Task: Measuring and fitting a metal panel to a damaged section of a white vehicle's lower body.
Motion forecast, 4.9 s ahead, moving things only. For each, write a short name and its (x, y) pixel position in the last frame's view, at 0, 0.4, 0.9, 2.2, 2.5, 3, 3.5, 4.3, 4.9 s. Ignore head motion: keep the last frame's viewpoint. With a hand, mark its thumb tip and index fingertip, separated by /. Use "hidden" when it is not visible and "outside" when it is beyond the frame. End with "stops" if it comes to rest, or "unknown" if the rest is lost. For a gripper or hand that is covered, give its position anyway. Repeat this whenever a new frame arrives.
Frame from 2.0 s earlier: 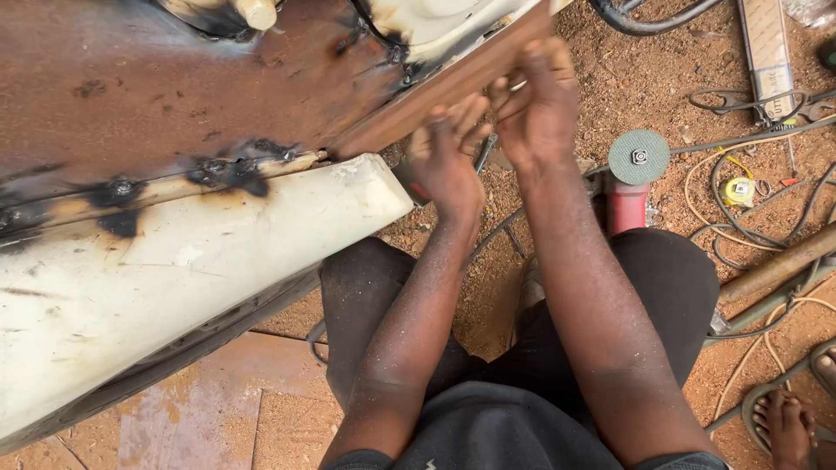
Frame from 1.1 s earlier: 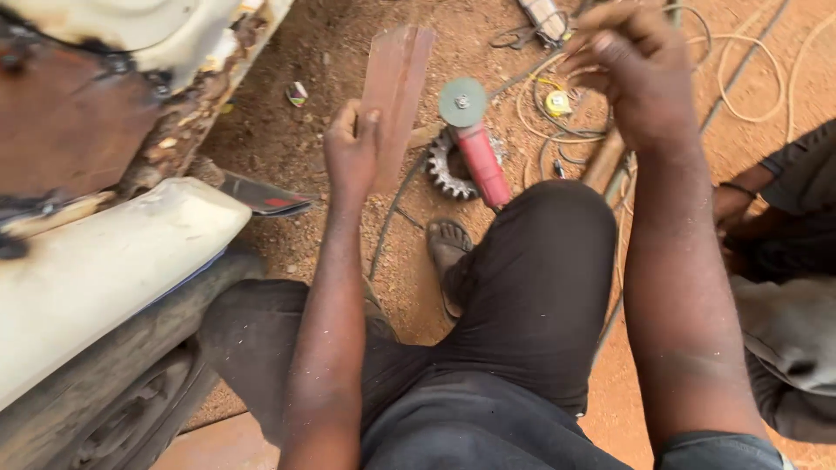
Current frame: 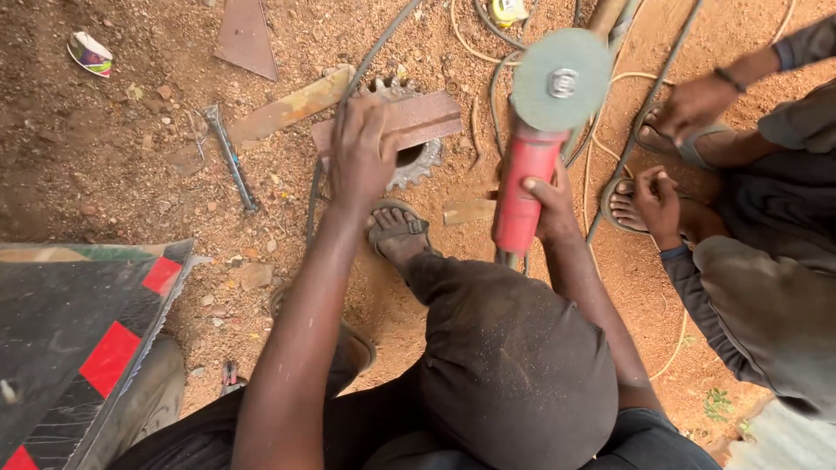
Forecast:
rusty folded sheet metal strip: (396, 127) (395, 138) (395, 138) (377, 131) (376, 130) (375, 128) (372, 129) (366, 125) (366, 119)
red angle grinder: (536, 146) (527, 140) (522, 161) (515, 168) (515, 169) (518, 165) (516, 165) (517, 168) (512, 156)
left hand: (398, 133)/(386, 108) (481, 236)/(478, 195) (430, 179)/(421, 143) (402, 150)/(400, 101) (403, 149)/(402, 100) (405, 149)/(401, 98) (402, 153)/(400, 101) (393, 148)/(402, 100) (393, 144)/(400, 96)
right hand: (516, 177)/(513, 144) (514, 152)/(513, 126) (507, 175)/(512, 157) (501, 198)/(519, 164) (507, 198)/(522, 162) (508, 197)/(523, 159) (508, 195)/(523, 156) (508, 201)/(527, 160) (502, 190)/(522, 147)

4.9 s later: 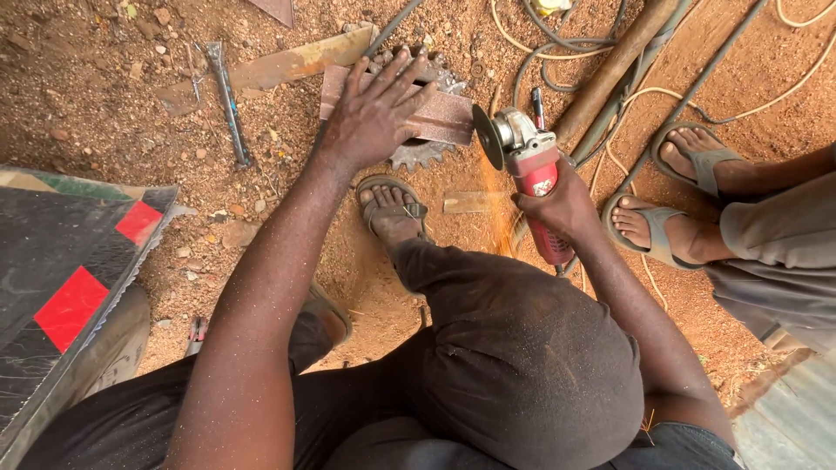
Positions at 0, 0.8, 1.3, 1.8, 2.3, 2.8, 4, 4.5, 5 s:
rusty folded sheet metal strip: (398, 107) (394, 106) (392, 108) (387, 113) (389, 108) (389, 108) (383, 100) (383, 100) (365, 127)
red angle grinder: (534, 170) (527, 153) (517, 147) (527, 163) (521, 151) (517, 144) (521, 115) (507, 100) (530, 166)
left hand: (415, 135)/(433, 86) (419, 142)/(424, 69) (419, 144)/(424, 71) (420, 143)/(418, 67) (414, 142)/(420, 70) (414, 144)/(421, 69) (485, 228)/(504, 209) (460, 189)/(456, 132) (340, 184)/(325, 142)
right hand: (517, 202)/(543, 162) (516, 189)/(530, 171) (507, 175)/(527, 144) (519, 196)/(539, 162) (512, 184)/(533, 152) (512, 175)/(530, 142) (524, 125)/(512, 122) (489, 120)/(497, 107) (487, 170)/(500, 146)

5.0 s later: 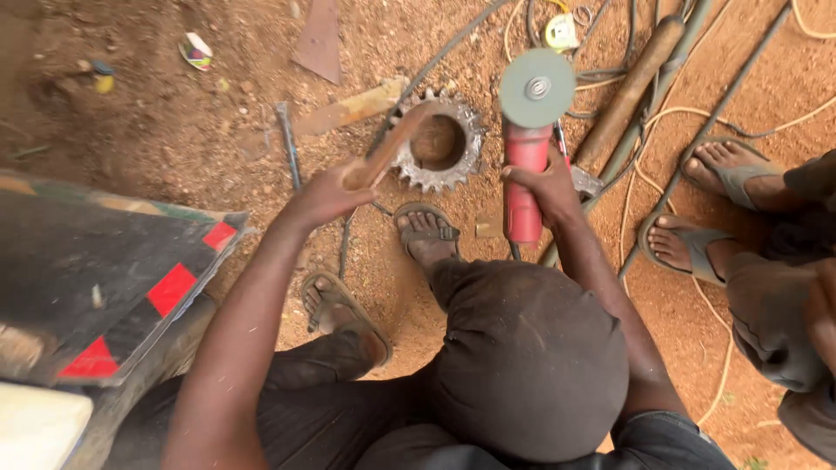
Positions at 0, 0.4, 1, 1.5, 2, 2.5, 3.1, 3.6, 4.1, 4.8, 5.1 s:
rusty folded sheet metal strip: (391, 144) (350, 162) (329, 297) (272, 367) (88, 400) (20, 221) outside outside outside outside outside
red angle grinder: (528, 146) (468, 137) (456, 122) (465, 91) stops
left hand: (374, 197)/(361, 165) (321, 197)/(368, 192) (318, 353)/(383, 261) (254, 397)/(329, 315) (294, 384)/(86, 349) (159, 174)/(165, 158) outside/(31, 99) outside/(35, 107) (0, 146)/(56, 107) outside/(28, 113) outside/(33, 115)
right hand: (506, 172)/(517, 151) (450, 155)/(465, 135) (441, 159)/(475, 123) (474, 155)/(501, 119) (319, 368)/(278, 306) (134, 184)/(116, 133) outside outside outside outside outside

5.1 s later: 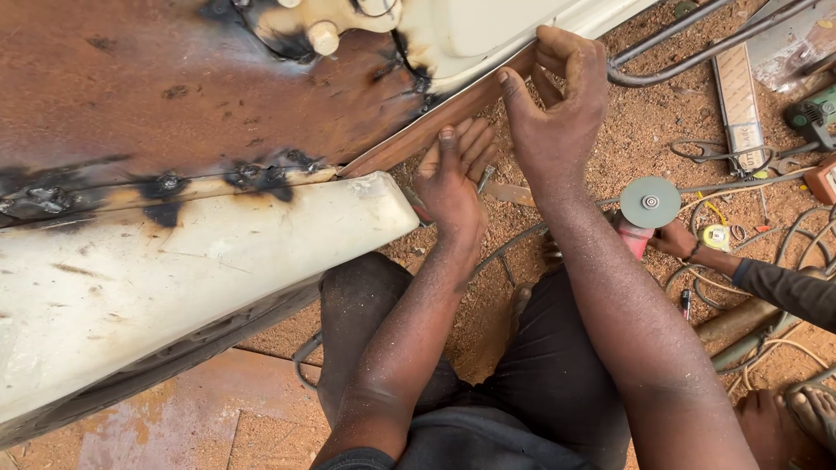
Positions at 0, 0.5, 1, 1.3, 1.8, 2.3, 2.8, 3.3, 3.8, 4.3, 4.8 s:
rusty folded sheet metal strip: (441, 117) (451, 118) (453, 116) (457, 119) (464, 111) (461, 104) (459, 66) (439, 124) (418, 132) (439, 130) (439, 123)
blue steel chisel: (485, 180) (485, 180) (485, 180) (485, 180) (485, 180) (485, 180) (484, 177) (483, 173) (616, 116) (568, 114) (658, 82)
left hand: (445, 131)/(467, 122) (443, 139)/(458, 125) (445, 139)/(460, 124) (451, 144)/(461, 125) (443, 120)/(448, 102) (442, 103)/(448, 91) (442, 81)/(453, 82) (424, 121)/(439, 114) (404, 122)/(416, 111) (426, 121)/(432, 111) (426, 117)/(433, 103)
right hand: (503, 72)/(540, 34) (523, 74)/(555, 35) (533, 72)/(547, 48) (543, 82)/(553, 46) (554, 91)/(559, 53) (536, 126)/(566, 104) (483, 116)/(467, 106) (483, 188)/(462, 180) (575, 153)/(576, 159) (559, 175)/(567, 176) (594, 147)/(599, 149)

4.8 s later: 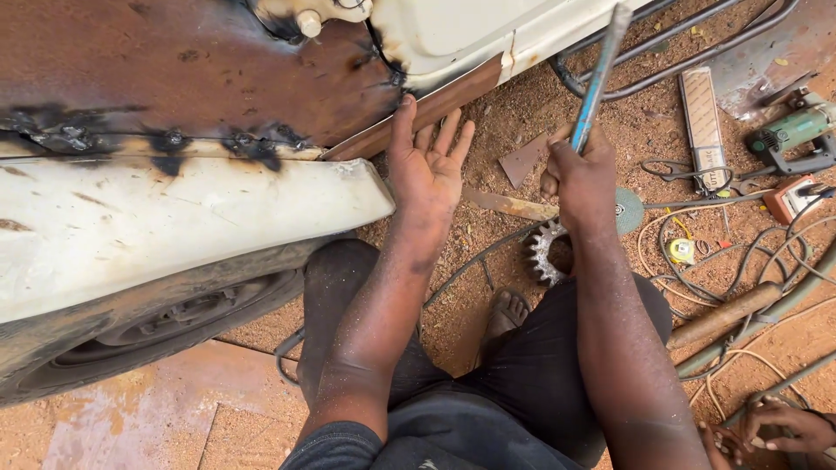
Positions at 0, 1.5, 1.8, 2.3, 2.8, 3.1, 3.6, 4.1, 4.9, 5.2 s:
rusty folded sheet metal strip: (418, 112) (422, 110) (420, 108) (434, 110) (432, 92) (422, 89) (413, 94) (411, 91) (440, 99) (441, 100)
blue steel chisel: (597, 81) (530, 108) (596, 91) (523, 113) (524, 113) (523, 110) (556, 110) (518, 115) (545, 107) (550, 102)
left hand: (406, 106)/(416, 100) (408, 104)/(419, 108) (405, 105)/(417, 111) (474, 182)/(449, 139) (371, 112)/(374, 98) (371, 103)/(370, 89) (381, 100)/(357, 96) (388, 103)/(358, 93) (421, 100)/(426, 93) (423, 103)/(429, 100)
right hand: (552, 139)/(556, 141) (527, 171)/(526, 168) (569, 147)/(570, 136) (525, 172)/(523, 162) (517, 164)/(517, 155) (517, 154)/(516, 148) (534, 136)/(535, 133) (515, 157)/(516, 150) (526, 163)/(532, 156) (524, 153)/(527, 144)

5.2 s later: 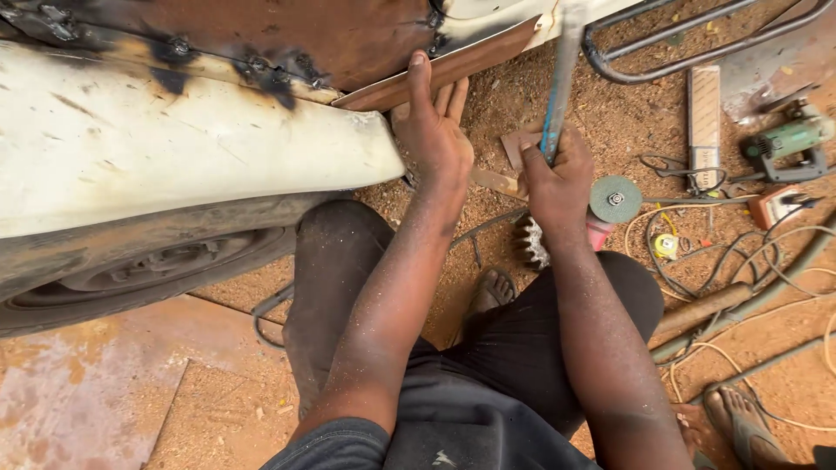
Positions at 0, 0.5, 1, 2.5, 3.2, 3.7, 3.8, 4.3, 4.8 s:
rusty folded sheet metal strip: (440, 70) (432, 74) (432, 76) (422, 75) (412, 89) (423, 86) (421, 89) (432, 89) (443, 85)
blue steel chisel: (560, 89) (528, 109) (501, 159) (379, 140) (508, 115) (490, 119) (488, 120) (494, 128) (399, 137)
left hand: (420, 69)/(426, 69) (410, 75)/(401, 72) (409, 74)/(396, 72) (376, 87)/(384, 79) (397, 83)/(401, 80) (404, 84)/(402, 74) (401, 84)/(412, 75) (408, 94)/(422, 109) (422, 90)/(399, 80)
right hand: (524, 143)/(528, 133) (509, 167)/(509, 160) (478, 188)/(481, 168) (399, 191)/(413, 163) (502, 180)/(529, 138) (497, 171)/(512, 132) (494, 175)/(510, 134) (500, 180)/(517, 140) (444, 197)/(441, 159)

